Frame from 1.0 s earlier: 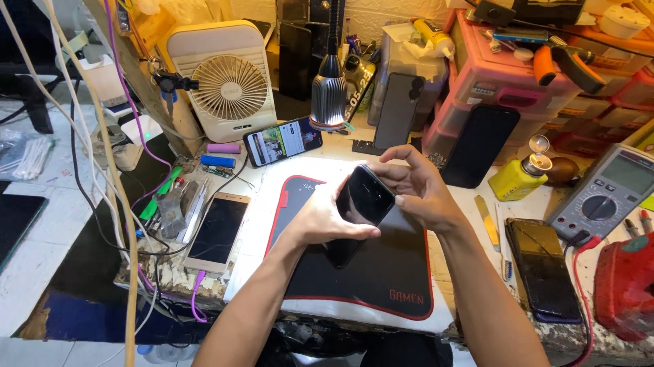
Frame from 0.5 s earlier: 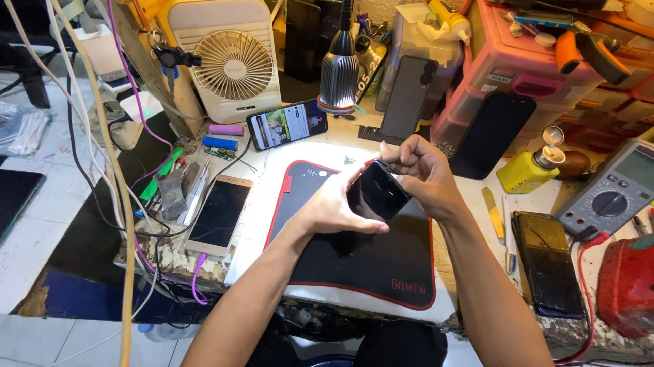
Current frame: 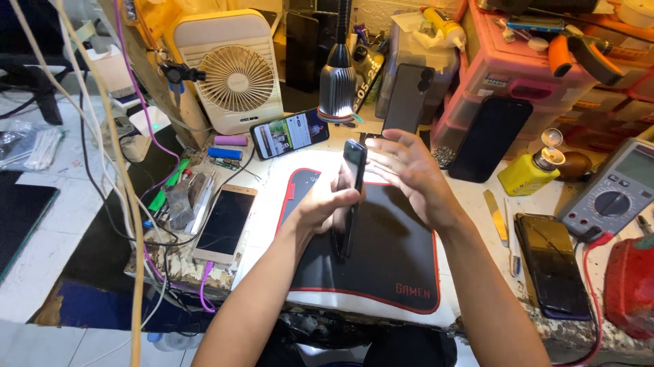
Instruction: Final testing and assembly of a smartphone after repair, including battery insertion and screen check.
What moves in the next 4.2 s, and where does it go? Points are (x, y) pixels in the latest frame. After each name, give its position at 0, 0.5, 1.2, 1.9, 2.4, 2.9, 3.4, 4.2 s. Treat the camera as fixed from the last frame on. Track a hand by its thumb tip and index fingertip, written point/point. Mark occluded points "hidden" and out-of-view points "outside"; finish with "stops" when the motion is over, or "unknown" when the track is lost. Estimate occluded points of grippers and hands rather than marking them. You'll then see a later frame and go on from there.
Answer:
black smartphone with open back: (350, 194) (342, 184) (338, 186) (358, 225) (360, 234) (363, 247) stops
left hand: (366, 193)/(360, 185) (336, 158)/(352, 144) (295, 138)/(359, 149) (385, 169)/(393, 184) (370, 188)/(378, 190) (354, 210)/(384, 196) (365, 255)/(364, 212) (349, 285)/(356, 225)
right hand: (399, 170)/(387, 132) (337, 220)/(363, 160) (327, 220)/(365, 170) (376, 244)/(363, 242) (390, 260)/(370, 251) (395, 291)/(372, 267) (393, 287)/(370, 267) (376, 206)/(371, 201)

